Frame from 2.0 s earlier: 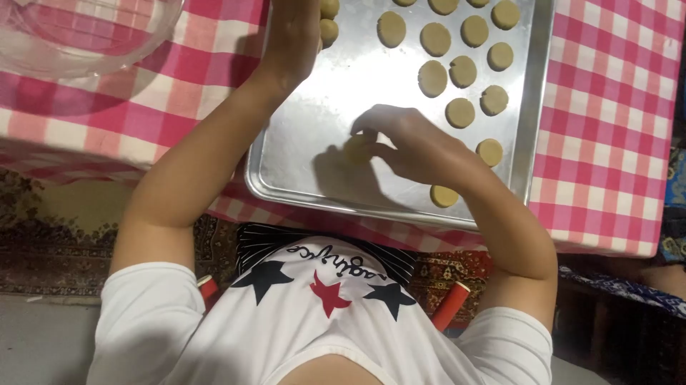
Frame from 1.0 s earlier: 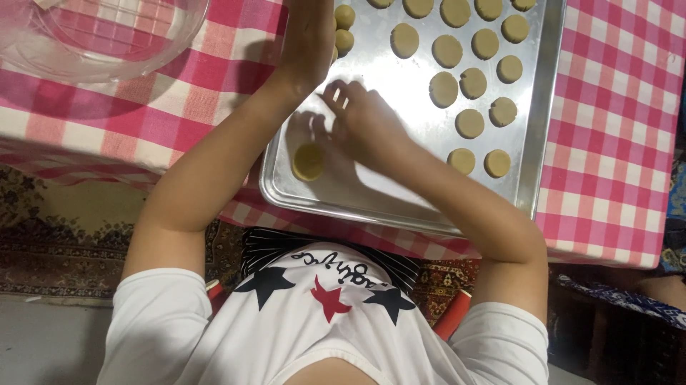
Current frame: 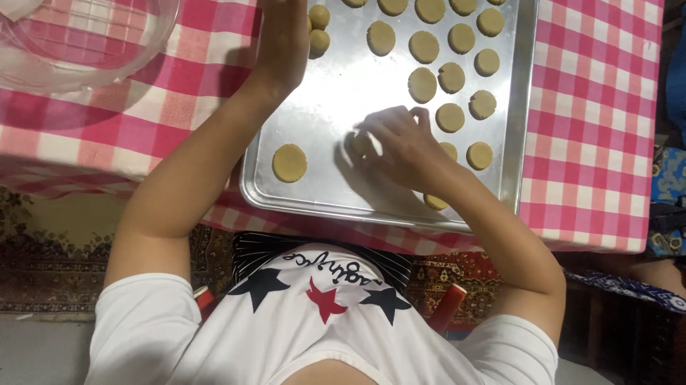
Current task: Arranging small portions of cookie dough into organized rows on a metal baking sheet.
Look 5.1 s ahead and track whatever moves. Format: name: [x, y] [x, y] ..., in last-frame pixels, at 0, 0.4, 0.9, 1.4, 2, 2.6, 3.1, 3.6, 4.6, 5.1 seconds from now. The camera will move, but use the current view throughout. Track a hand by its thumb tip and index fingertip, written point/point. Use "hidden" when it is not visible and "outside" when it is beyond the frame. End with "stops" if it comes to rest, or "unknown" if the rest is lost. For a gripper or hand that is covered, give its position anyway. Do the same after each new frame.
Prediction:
cookie dough piece: [289, 163] [289, 163] [289, 163] [289, 163] [291, 163] [299, 163] [303, 163] stops
left hand: outside outside outside outside outside outside/[298, 11] outside/[293, 2] outside/[293, 10] unknown
right hand: [365, 148]/[362, 138] [324, 99]/[332, 54] [307, 110]/[303, 66] [311, 84]/[313, 36] [295, 157]/[292, 147] [315, 162]/[311, 153] [315, 154]/[309, 140] [383, 150]/[357, 130] [305, 96]/[314, 62] [369, 145]/[357, 144]

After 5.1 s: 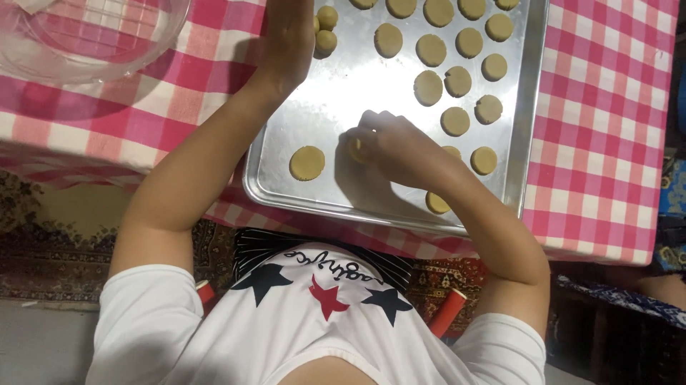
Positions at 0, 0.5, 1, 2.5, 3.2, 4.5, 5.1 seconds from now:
cookie dough piece: [360, 149] [367, 149] [319, 105] stops
cookie dough piece: [325, 42] [325, 42] [325, 42] [378, 134] hidden [376, 144] [376, 145]
right hand: [372, 146]/[360, 145] [370, 145]/[359, 147] [337, 101]/[315, 92] [381, 141]/[374, 134] [331, 79]/[343, 32] [336, 69]/[359, 23] [338, 92]/[345, 45]

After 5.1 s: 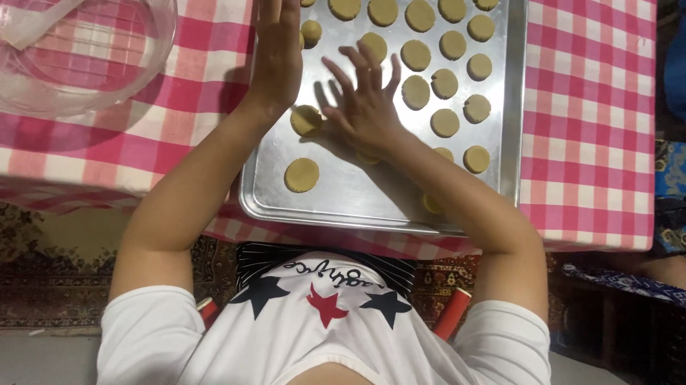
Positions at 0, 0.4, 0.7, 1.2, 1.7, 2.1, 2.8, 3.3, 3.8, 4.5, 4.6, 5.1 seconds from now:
cookie dough piece: [368, 154] [368, 153] [369, 152] [370, 151] [371, 149] [373, 150] [347, 98] [317, 69] stops
cookie dough piece: [311, 31] [311, 31] [311, 31] [311, 31] [311, 31] [311, 31] [311, 31] [311, 31] [311, 31] [367, 72] [372, 74] [383, 80]
left hand: outside [292, 5]/outside outside outside outside outside/[317, 4] outside outside outside outside outside [292, 9]/outside
right hand: [326, 105]/[330, 60] [326, 120]/[326, 76] [325, 120]/[326, 75] [334, 83]/[331, 46] [373, 147]/[368, 150] [385, 152]/[376, 145] [352, 90]/[350, 84] [337, 63]/[317, 53] [320, 41]/[314, 11] [369, 74]/[366, 67] [378, 87]/[376, 68] [385, 87]/[384, 82]

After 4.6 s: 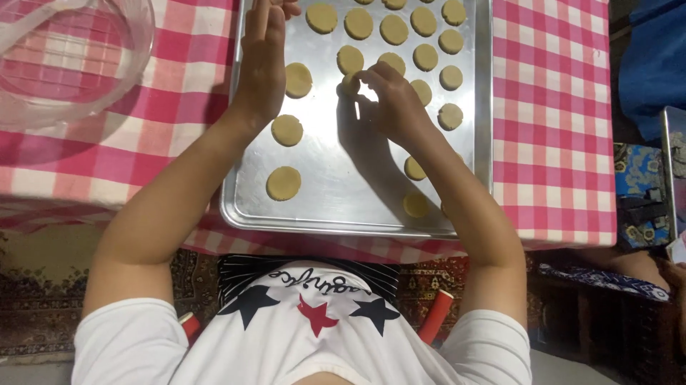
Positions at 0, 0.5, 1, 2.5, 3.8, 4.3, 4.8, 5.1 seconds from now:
cookie dough piece: [352, 83] [361, 89] [361, 154] hidden [355, 159] stops
left hand: [273, 14]/[296, 12] [272, 22]/outside [280, 16]/[297, 16] [277, 22]/[296, 9] [273, 19]/[295, 17] [270, 23]/[290, 18] [269, 20]/[291, 17] [271, 20]/[290, 7]
right hand: [358, 96]/[355, 78] [364, 96]/[362, 92] [364, 142]/[360, 104] [315, 114]/[315, 75] [321, 98]/[324, 54] [328, 107]/[327, 61] [317, 98]/[320, 61] [355, 97]/[344, 88]

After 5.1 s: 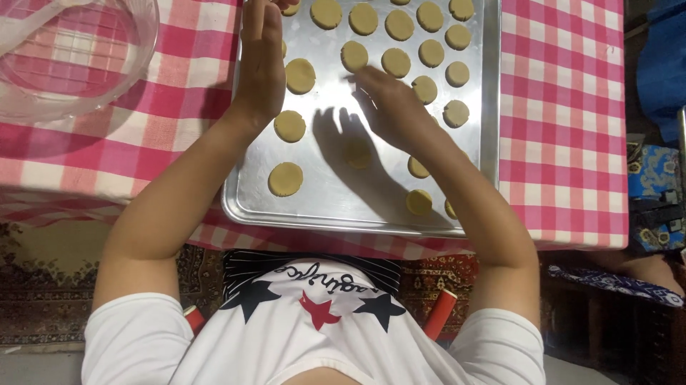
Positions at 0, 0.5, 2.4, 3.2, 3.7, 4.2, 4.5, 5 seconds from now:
cookie dough piece: [357, 155] [358, 154] [339, 187] stops
cookie dough piece: [283, 49] [283, 49] [283, 49] [283, 49] [328, 99] [360, 135] stops
right hand: [357, 91]/[347, 83] [353, 157]/[342, 147] [349, 173]/[336, 175] [336, 106]/[320, 84] [279, 50]/[269, 41] [360, 152]/[363, 115] [358, 74]/[366, 17] [320, 72]/[334, 24]

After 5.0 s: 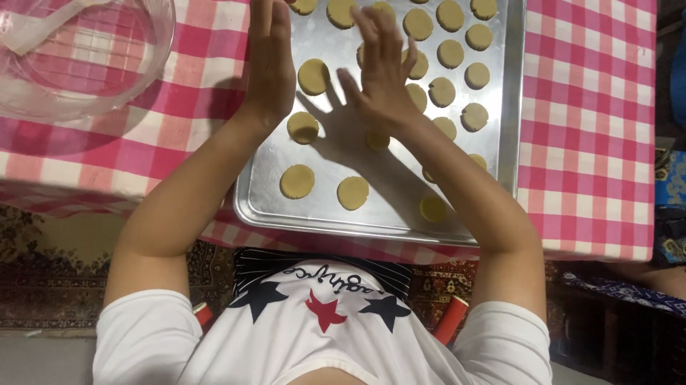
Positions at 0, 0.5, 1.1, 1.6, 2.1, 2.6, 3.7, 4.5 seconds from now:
cookie dough piece: [376, 139] [377, 141] [377, 143] [376, 143] [376, 143] [377, 142] [359, 141] [359, 141]
right hand: [335, 74]/[350, 26] [323, 102]/[335, 45] [327, 91]/[333, 42] [331, 99]/[335, 47] [374, 119]/[360, 108] [391, 143]/[398, 145] [379, 144]/[380, 139] [446, 114]/[411, 95]

